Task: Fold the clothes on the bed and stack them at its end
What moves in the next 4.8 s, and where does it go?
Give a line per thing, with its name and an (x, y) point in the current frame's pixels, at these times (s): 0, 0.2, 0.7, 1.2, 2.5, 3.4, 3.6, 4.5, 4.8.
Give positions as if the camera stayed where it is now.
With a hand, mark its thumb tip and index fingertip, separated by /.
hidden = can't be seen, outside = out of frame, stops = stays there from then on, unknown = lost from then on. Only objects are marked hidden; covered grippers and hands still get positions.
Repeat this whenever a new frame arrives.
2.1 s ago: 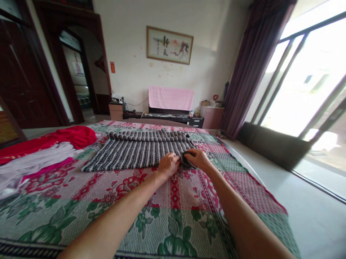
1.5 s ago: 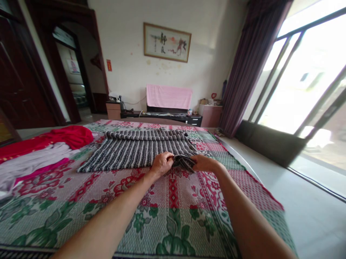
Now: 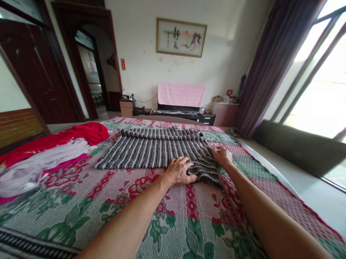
left hand: (197, 178)/(194, 166) (197, 178)/(194, 166) (198, 179)/(195, 166) (179, 168)/(180, 164) (103, 168)/(102, 169) (113, 142)/(112, 141) (112, 151)/(115, 144) (123, 151)/(124, 152) (122, 151)/(124, 152)
right hand: (214, 149)/(214, 149) (212, 145)/(213, 151) (212, 148)/(214, 143) (209, 159)/(201, 159) (218, 163)/(215, 167) (211, 144)/(211, 150) (207, 151)/(206, 149) (205, 155)/(200, 149) (203, 144)/(202, 147)

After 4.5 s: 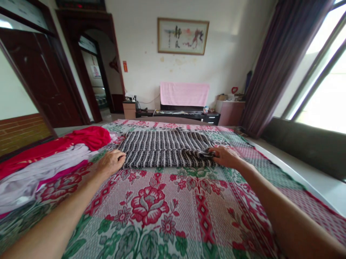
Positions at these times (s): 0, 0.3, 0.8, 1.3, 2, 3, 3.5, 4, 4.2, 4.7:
left hand: (125, 156)/(127, 157) (124, 156)/(127, 157) (124, 156)/(127, 157) (124, 157)/(126, 157) (124, 156)/(126, 156) (106, 151)/(110, 148) (118, 153)/(114, 154) (117, 152)/(114, 150) (118, 152)/(117, 148) (134, 167)/(139, 161)
right hand: (215, 159)/(209, 153) (213, 148)/(211, 150) (219, 147)/(215, 145) (197, 143)/(195, 141) (207, 149)/(206, 146) (184, 152)/(181, 150) (187, 154)/(183, 151) (187, 153)/(183, 149) (187, 153)/(184, 147) (189, 168)/(183, 163)

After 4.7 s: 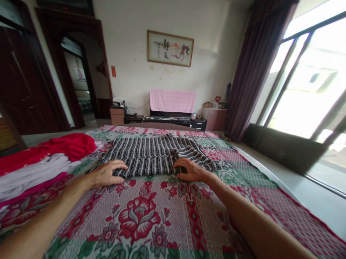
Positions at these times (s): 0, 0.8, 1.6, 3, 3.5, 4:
black and white striped knit sweater: (155, 155) (153, 154) (154, 165) stops
left hand: (122, 177)/(128, 170) (107, 171)/(118, 173) (119, 170)/(120, 163) (110, 150)/(106, 155) (113, 151)/(108, 151) unknown
right hand: (180, 174)/(174, 169) (187, 167)/(178, 172) (185, 160)/(180, 157) (181, 162)/(178, 160) (181, 163)/(178, 160) (194, 148)/(192, 143)

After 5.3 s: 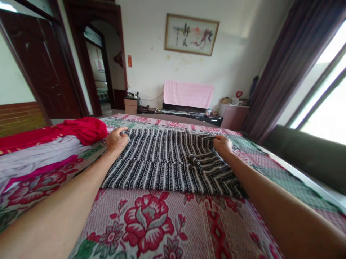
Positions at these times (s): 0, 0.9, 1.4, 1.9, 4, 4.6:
right hand: (215, 140)/(212, 140) (206, 143)/(209, 143) (208, 144)/(207, 145) (213, 138)/(211, 137) (214, 149)/(209, 145) (189, 157)/(184, 155)

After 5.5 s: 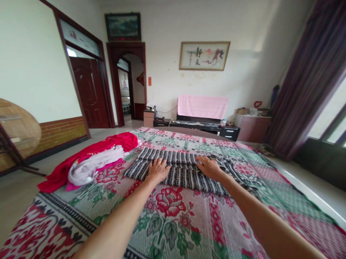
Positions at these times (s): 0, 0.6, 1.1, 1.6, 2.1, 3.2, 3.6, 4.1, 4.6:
left hand: (170, 166)/(167, 161) (169, 167)/(167, 162) (168, 167)/(166, 162) (167, 167)/(165, 161) (170, 165)/(170, 159) (197, 172)/(196, 167) stops
right hand: (198, 164)/(194, 162) (202, 176)/(198, 172) (202, 176)/(198, 172) (210, 173)/(206, 167) (211, 176)/(206, 171) (223, 163)/(221, 164) (234, 165)/(232, 161) (219, 165)/(215, 166) (216, 165)/(214, 162)

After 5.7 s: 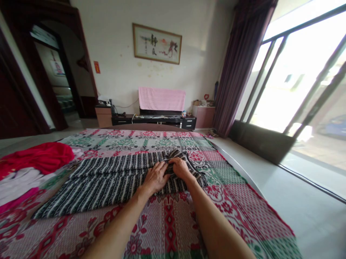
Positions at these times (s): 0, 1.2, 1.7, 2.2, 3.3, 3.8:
right hand: (175, 164)/(168, 162) (177, 149)/(180, 152) (175, 150)/(174, 149) (181, 146)/(182, 145) (183, 164)/(181, 154) (183, 155)/(181, 153)

